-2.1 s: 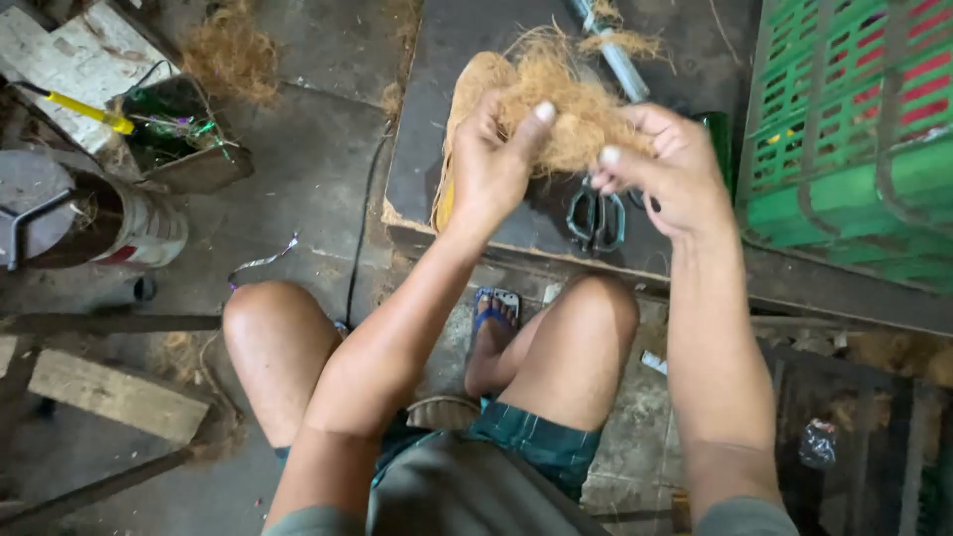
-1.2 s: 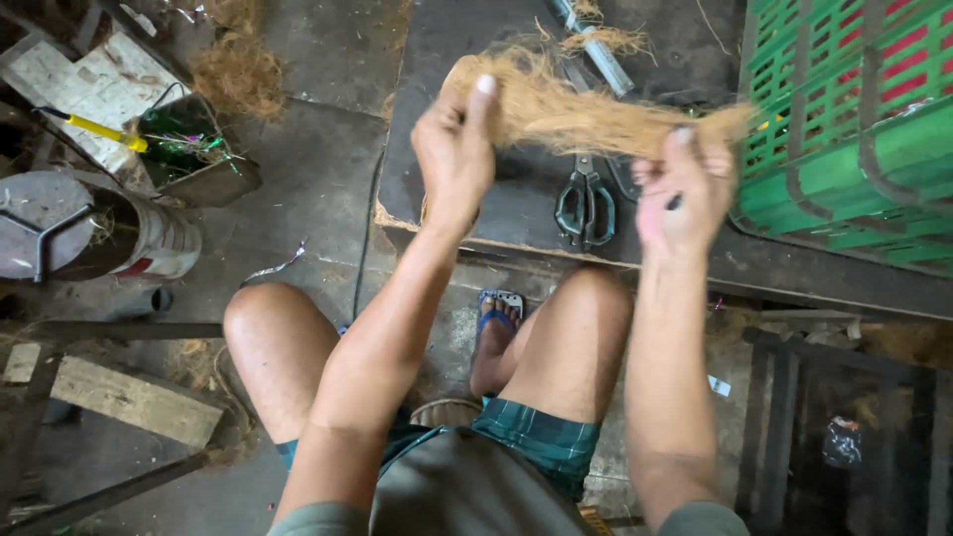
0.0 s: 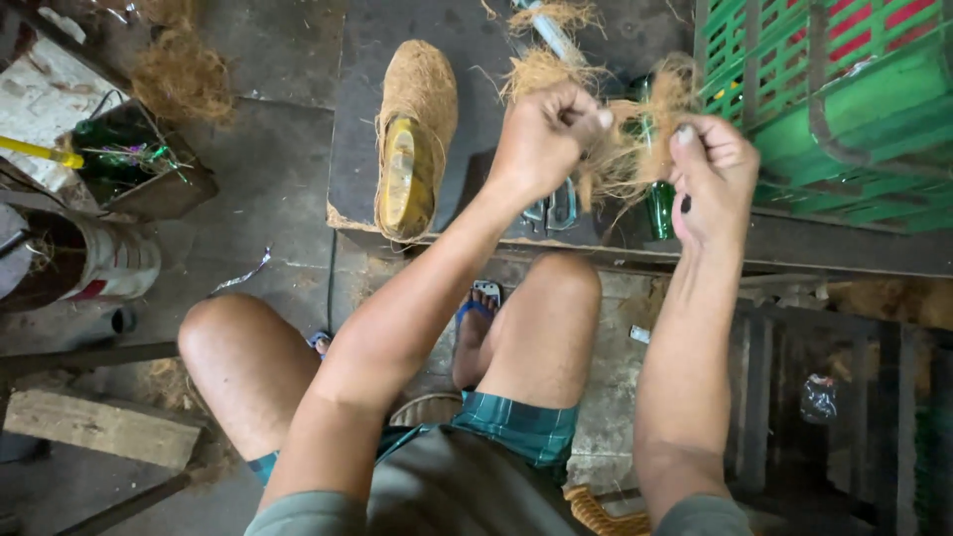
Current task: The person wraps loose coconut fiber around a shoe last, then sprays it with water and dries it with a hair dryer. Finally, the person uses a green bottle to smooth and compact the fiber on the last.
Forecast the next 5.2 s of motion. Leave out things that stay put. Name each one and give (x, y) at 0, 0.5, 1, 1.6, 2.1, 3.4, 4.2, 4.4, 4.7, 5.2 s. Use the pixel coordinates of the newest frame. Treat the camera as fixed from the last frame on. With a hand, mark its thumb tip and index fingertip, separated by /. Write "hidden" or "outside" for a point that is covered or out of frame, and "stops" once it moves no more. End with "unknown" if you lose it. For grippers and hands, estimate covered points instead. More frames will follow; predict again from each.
yellow shoe last wrapped in coconut fiber: (414, 137) (414, 137) (414, 137) (414, 137) (414, 137) (414, 137) (414, 137) (414, 137) (414, 137) (366, 91)
clump of loose coconut fiber: (543, 77) (543, 77) (543, 77) (589, 138) (582, 151) (535, 125) stops
left hand: (610, 112)/(596, 131) (535, 132)/(532, 141) (561, 190)/(563, 102) (596, 175)/(604, 151) (566, 168)/(553, 146) (577, 211)/(597, 158) (406, 70)/(400, 51) (422, 64)/(418, 45) (409, 87)/(428, 73) (426, 83)/(426, 82)
right hand: (676, 128)/(674, 119) (739, 123)/(752, 119) unknown

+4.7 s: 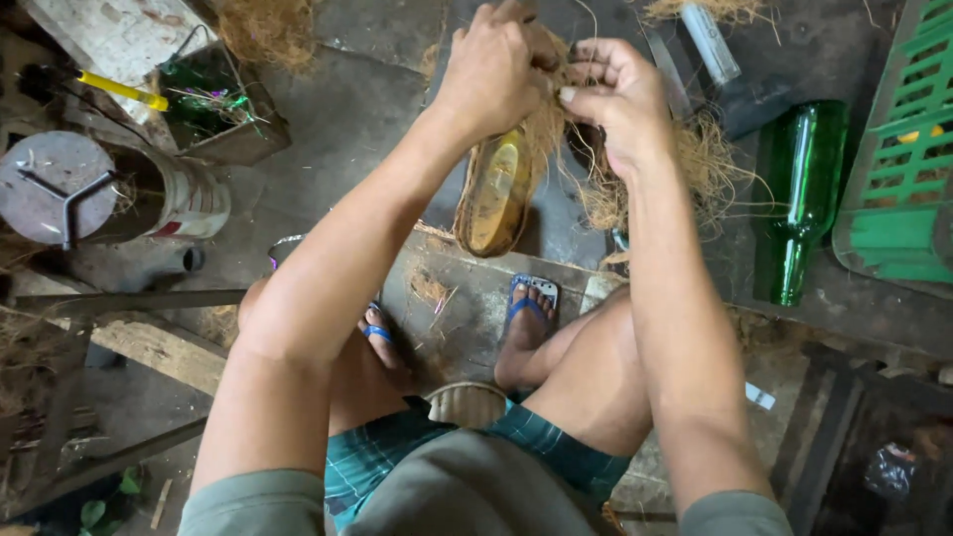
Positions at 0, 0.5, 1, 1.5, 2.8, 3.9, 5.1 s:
yellow shoe last wrapped in coconut fiber: (503, 161) (510, 151) (505, 137) (444, 189) (467, 176) (524, 162) (535, 172)
left hand: (524, 78)/(549, 62) (545, 75)/(545, 73) (533, 74)/(503, 26) (474, 110)/(422, 45) (497, 97)/(468, 36) (529, 283)/(491, 239) (530, 242)/(499, 171)
right hand: (572, 94)/(577, 54) (570, 83)/(585, 76) (657, 157)/(643, 147) outside/(910, 68) (536, 73)/(537, 25) (566, 137)/(588, 93) (562, 218)/(565, 215)

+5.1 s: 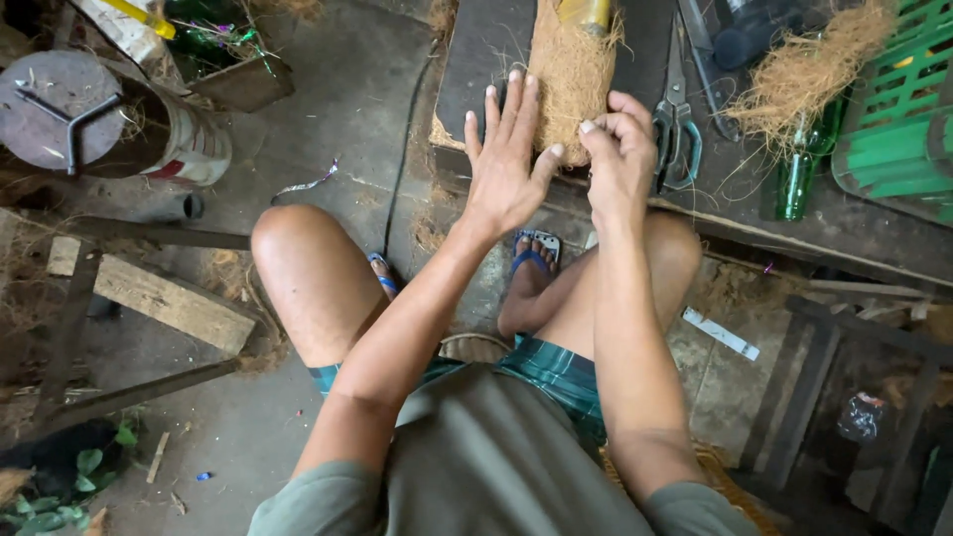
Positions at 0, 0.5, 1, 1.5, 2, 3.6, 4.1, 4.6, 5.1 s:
clump of loose coconut fiber: (812, 71) (812, 71) (812, 71) (812, 71) (812, 71) (832, 40) (838, 55) (844, 70) (790, 87)
left hand: (561, 143)/(531, 77) (536, 137)/(529, 137) (530, 128)/(525, 129) (550, 142)/(539, 90) (546, 127)/(534, 61) outside/(725, 14) unknown
right hand: (587, 129)/(590, 128) (576, 132)/(579, 135) (574, 133)/(580, 136) (580, 132)/(589, 129) (910, 105)/(947, 83) outside outside unknown

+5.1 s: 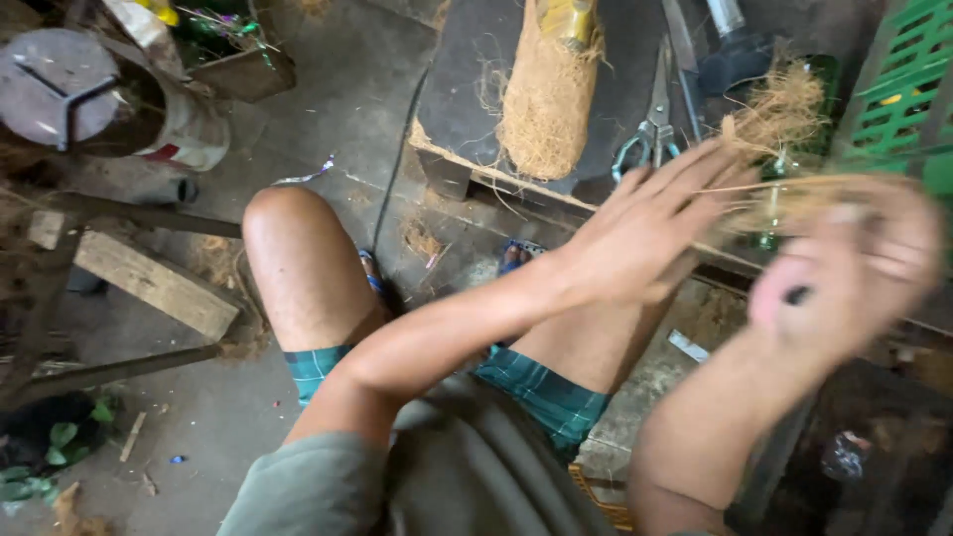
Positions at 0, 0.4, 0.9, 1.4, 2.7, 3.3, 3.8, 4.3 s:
clump of loose coconut fiber: (777, 113) (777, 113) (777, 113) (777, 113) (777, 113) (755, 110) (763, 156) (751, 98)
left hand: (676, 258)/(746, 173) (549, 207)/(545, 192) (528, 155)/(516, 137) (569, 157)/(568, 101) (561, 134)/(530, 64) (707, 213)/(752, 105) (713, 148)/(772, 107) (692, 89)/(717, 77)
right hand: (841, 201)/(845, 200) (554, 201)/(566, 190) (576, 161)/(586, 150) (581, 139)/(575, 145) (629, 140)/(653, 108) (766, 139)/(764, 132) (771, 148)/(777, 134) outside

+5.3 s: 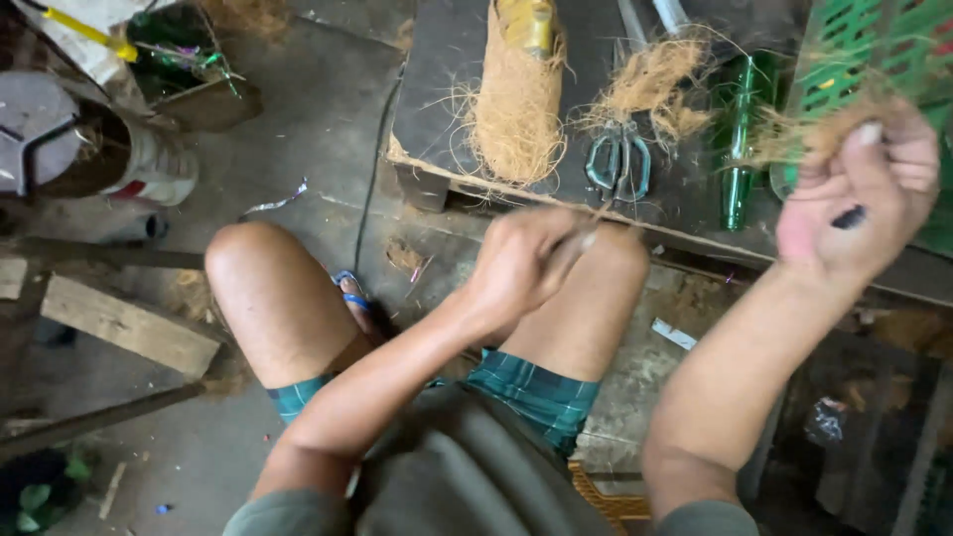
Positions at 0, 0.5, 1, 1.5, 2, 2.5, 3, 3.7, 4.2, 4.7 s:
yellow shoe last wrapped in coconut fiber: (520, 86) (520, 86) (520, 86) (520, 86) (521, 86) (517, 94) (521, 81) (514, 63) (523, 86) (517, 81)
left hand: (590, 234)/(578, 247) (479, 265)/(465, 260) (550, 152)/(542, 137) (541, 152)/(530, 95) (525, 158)/(507, 96) (481, 128)/(444, 84) (491, 143)/(492, 100) (504, 156)/(487, 109) (443, 169)/(449, 149) (484, 182)/(467, 147)
right hand: (855, 129)/(869, 122) (626, 146)/(636, 113) (571, 138)/(578, 118) (562, 132)/(563, 116) (544, 138)/(549, 100) (587, 131)/(600, 99) (514, 162)/(520, 114) (544, 118)/(574, 77) outside (563, 23)/outside

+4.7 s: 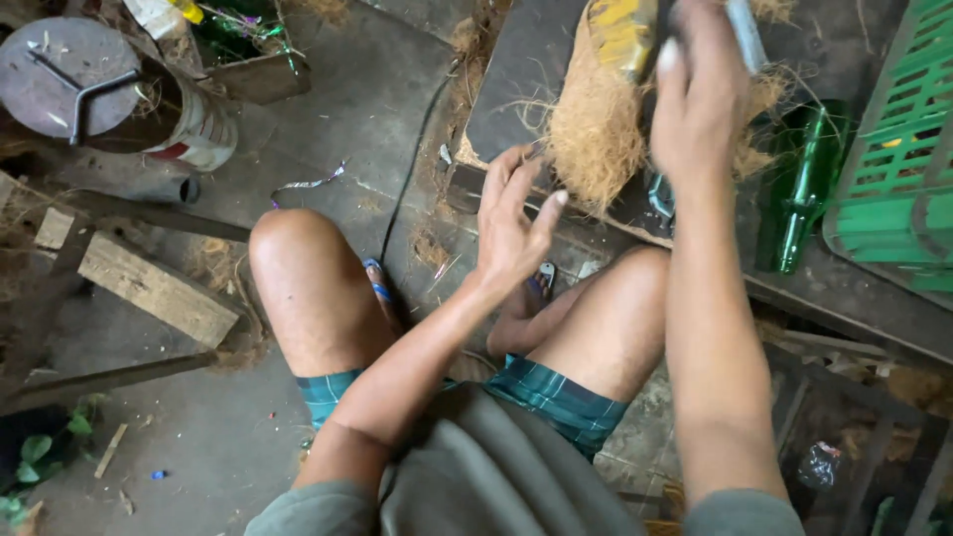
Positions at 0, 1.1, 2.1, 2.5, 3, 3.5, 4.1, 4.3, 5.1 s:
yellow shoe last wrapped in coconut fiber: (603, 97) (603, 97) outside outside hidden hidden hidden hidden hidden
left hand: (564, 194)/(548, 156) (593, 201)/(562, 131) outside unknown
right hand: (671, 49)/(676, 14) (681, 94)/(666, 38) outside unknown

